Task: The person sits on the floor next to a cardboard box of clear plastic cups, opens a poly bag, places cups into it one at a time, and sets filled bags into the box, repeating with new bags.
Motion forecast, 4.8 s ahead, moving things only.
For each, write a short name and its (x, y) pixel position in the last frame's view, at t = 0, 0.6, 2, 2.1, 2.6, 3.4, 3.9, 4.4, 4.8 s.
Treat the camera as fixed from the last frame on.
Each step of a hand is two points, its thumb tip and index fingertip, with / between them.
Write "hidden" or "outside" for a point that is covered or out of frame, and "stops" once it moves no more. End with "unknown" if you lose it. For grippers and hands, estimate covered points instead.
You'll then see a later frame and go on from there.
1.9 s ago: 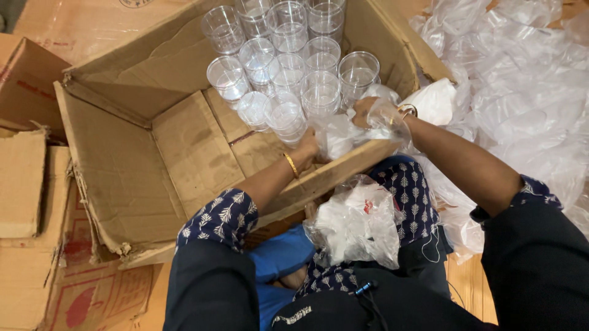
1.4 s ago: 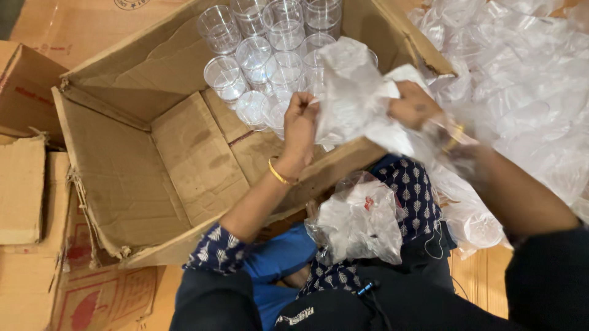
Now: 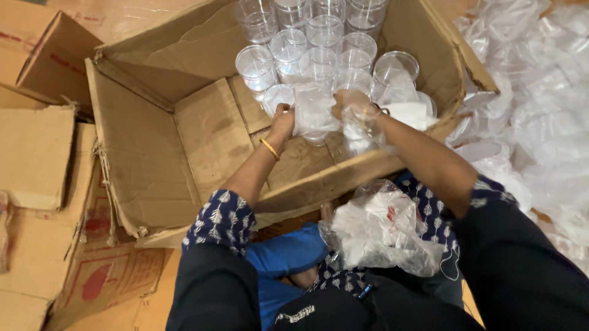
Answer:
bundle of white poly bags: (405, 114) (396, 129) (417, 226) (410, 230) (411, 228) (441, 204) (467, 119) (462, 128) (444, 141)
clear poly bag: (313, 109) (394, 204) hidden hidden hidden hidden hidden hidden hidden
clear plastic cup: (313, 110) (397, 227) hidden hidden hidden hidden hidden hidden hidden
clear poly bag: hidden hidden (402, 197) (400, 205) (400, 216) (371, 229) (347, 133) (344, 110) (363, 151)
clear plastic cup: hidden hidden (362, 154) (362, 154) (362, 154) (362, 154) (348, 142) (346, 116) (356, 157)
left hand: (295, 105)/(293, 104) (378, 211)/(397, 189) (400, 214)/(395, 211) (390, 206)/(387, 209) (401, 228)/(393, 219) (323, 185)/(318, 171) (336, 153)/(337, 155) (327, 132)/(331, 130) (353, 163)/(364, 149)
right hand: (335, 110)/(338, 106) (386, 122)/(375, 115) (412, 204)/(421, 200) (408, 201)/(413, 195) (407, 190)/(406, 192) (423, 180)/(434, 175) (377, 138)/(384, 132) (381, 104)/(373, 107) (434, 101)/(423, 112)

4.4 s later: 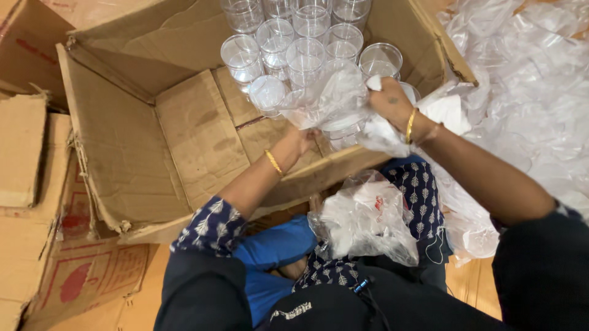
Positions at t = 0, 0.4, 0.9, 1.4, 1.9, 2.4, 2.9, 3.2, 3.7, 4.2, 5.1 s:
bundle of white poly bags: (440, 114) (424, 125) (415, 188) (420, 175) (419, 185) (415, 207) (533, 178) (513, 175) (377, 208) (379, 208) (373, 193)
clear packet of bags with red print: (364, 221) (364, 221) (364, 221) (364, 221) (368, 222) (372, 223) (377, 225) (372, 228) (346, 240) stops
clear poly bag: (329, 99) (348, 137) (338, 172) (395, 220) (377, 247) (388, 250) (472, 158) hidden hidden hidden hidden
clear plastic cup: (331, 106) (341, 143) (334, 166) (349, 174) (343, 191) (372, 268) (454, 174) hidden hidden hidden hidden
clear poly bag: hidden hidden hidden hidden hidden hidden hidden hidden (369, 183) (364, 191) (357, 199)
left hand: (313, 122)/(317, 120) (339, 150)/(349, 137) (343, 166)/(338, 136) (319, 166)/(329, 140) (312, 178)/(336, 147) (382, 265)/(391, 244) (368, 198)/(372, 191) (368, 191)/(371, 183) (365, 187)/(362, 184) (367, 199)/(357, 186) (344, 184)/(347, 191)
right hand: (365, 92)/(357, 95) (415, 86)/(404, 97) (395, 167)/(397, 161) (406, 157)/(405, 157) (400, 170)/(400, 172) (400, 187)/(395, 183) (527, 172)/(529, 158) (530, 157)/(554, 140) (370, 187)/(375, 184) (372, 185)/(373, 180) (372, 165)/(363, 172)

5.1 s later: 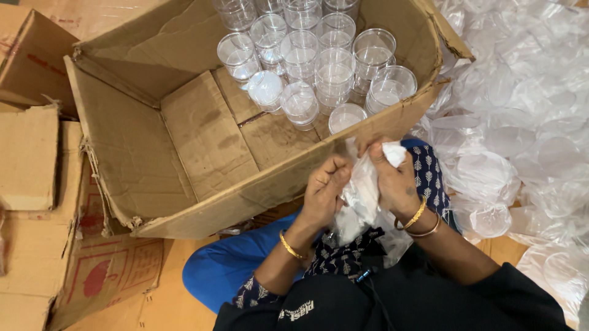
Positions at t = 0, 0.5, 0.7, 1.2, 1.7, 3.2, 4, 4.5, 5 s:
bundle of white poly bags: (375, 175) (373, 164) (371, 167) (372, 171) (373, 171) (396, 108) (390, 62) (416, 132) (515, 156)
clear poly bag: (361, 182) (355, 176) (351, 176) (356, 180) (358, 170) (360, 126) (346, 75) (392, 179) hidden
clear plastic cup: (334, 70) (334, 70) (334, 70) (334, 70) (334, 70) (334, 70) (332, 36) (382, 205) hidden
left hand: (347, 168)/(350, 176) (337, 165)/(343, 171) (315, 152)/(326, 162) (350, 161)/(349, 153) (361, 162)/(353, 151) (305, 101)/(304, 89) (307, 46)/(315, 38) (390, 202)/(409, 164) (391, 201)/(397, 183)
right hand: (373, 147)/(365, 154) (367, 137)/(361, 143) (372, 142)/(373, 140) (372, 145)/(374, 141) (369, 132)/(371, 140) (383, 87)/(386, 93) (366, 28)/(367, 28) (421, 115)/(416, 114) (512, 136)/(517, 132)

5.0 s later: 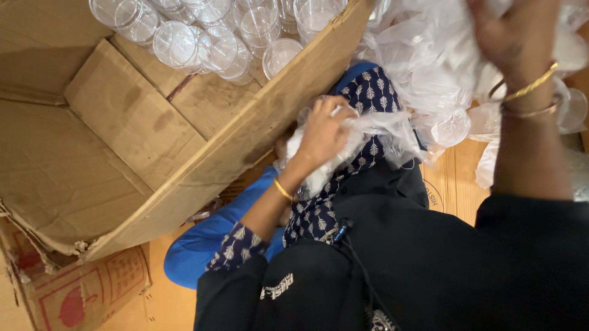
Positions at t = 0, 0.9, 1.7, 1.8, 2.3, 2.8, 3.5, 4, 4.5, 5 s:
bundle of white poly bags: (469, 46) (391, 95) (346, 115) (329, 129) (349, 137) (319, 135) (321, 138) (321, 152) (334, 164) (301, 127)
clear packet of bags with red print: (315, 158) (311, 159) (236, 212) (258, 209) (263, 221) stops
clear poly bag: (387, 131) (356, 100) (323, 65) (290, 91) (262, 133) (281, 143) (239, 128) (284, 134) (210, 133) (235, 134)
left hand: (352, 132)/(354, 111) (336, 145)/(333, 130) (209, 208)/(196, 185) (229, 195)/(202, 169) (234, 139)/(249, 138) (258, 141)/(266, 141) (185, 143)/(196, 137) (273, 153)/(266, 126) (194, 147)/(192, 143) (226, 147)/(217, 146)
right hand: (464, 22)/(469, 17) (388, 80)/(379, 69) (344, 96)/(343, 76) (318, 121)/(314, 102) (324, 120)/(317, 87) (291, 116)/(289, 106) (295, 117)/(292, 107) (300, 138)/(287, 120) (313, 168)/(312, 128) (278, 104)/(263, 78)

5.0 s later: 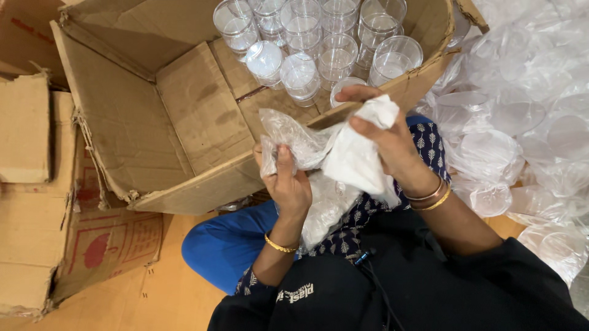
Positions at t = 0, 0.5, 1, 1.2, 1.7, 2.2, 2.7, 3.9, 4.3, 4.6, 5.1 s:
bundle of white poly bags: (361, 149) (355, 164) (366, 166) (360, 165) (363, 164) (391, 187) (419, 190) (415, 43) (394, 46) (365, 23) (449, 136)
clear poly bag: (293, 143) (306, 125) (316, 129) (321, 114) (326, 130) (331, 179) (340, 217) (306, 50) (311, 56) (317, 41) (401, 147)
clear plastic cup: (302, 20) (302, 20) (302, 20) (302, 20) (302, 20) (302, 20) (302, 20) (302, 20) (304, 2) outside (391, 164)
left hand: (285, 149)/(277, 146) (304, 155)/(267, 134) (322, 158)/(310, 150) (324, 157)/(321, 144) (315, 158)/(310, 159) (306, 193)/(307, 193) (294, 228)/(292, 232) (283, 28)/(277, 22) (290, 14)/(278, 15) (276, 19)/outside (380, 176)/(401, 155)
right hand: (349, 123)/(340, 100) (333, 146)/(335, 138) (346, 149)/(348, 140) (342, 148)/(343, 139) (350, 141)/(350, 138) (358, 170)/(363, 169) (384, 181)/(384, 184) (348, 26)/(345, 11) (332, 27)/(326, 17) outside (426, 110)/(420, 97)

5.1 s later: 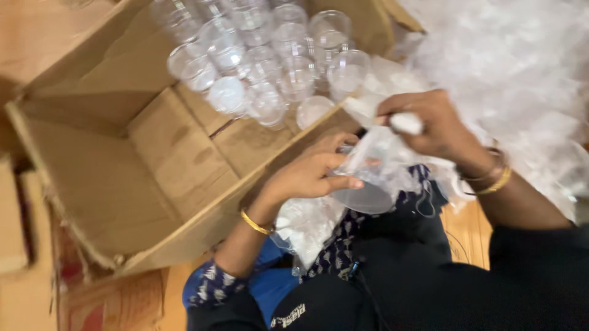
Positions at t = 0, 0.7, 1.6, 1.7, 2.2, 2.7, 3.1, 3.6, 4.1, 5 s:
bundle of white poly bags: (414, 143) (438, 154) (379, 157) (377, 157) (375, 166) (369, 173) (413, 148) (386, 33) (382, 33) (513, 76)
clear poly bag: hidden (411, 132) (352, 130) (352, 131) (341, 139) (355, 188) (345, 189) (295, 34) (291, 49) (444, 103)
clear plastic cup: (290, 23) (290, 23) (290, 23) (290, 23) (290, 23) (290, 23) (290, 23) (291, 24) (278, 15) (421, 118)
left hand: (359, 192)/(375, 168) (413, 148)/(403, 118) (358, 152)/(350, 146) (348, 147)/(345, 149) (353, 150)/(347, 145) (313, 146)/(312, 143) (294, 145)/(289, 124) (276, 33)/(275, 35) (258, 26)/(254, 19) (394, 147)/(405, 107)
right hand: (387, 121)/(378, 111) (427, 130)/(439, 122) (370, 133)/(380, 127) (370, 136)/(383, 127) (371, 132)/(377, 126) (370, 127)/(368, 136) (389, 121)/(402, 118) (317, 20)/(313, 12) (305, 1)/outside (502, 62)/(504, 56)

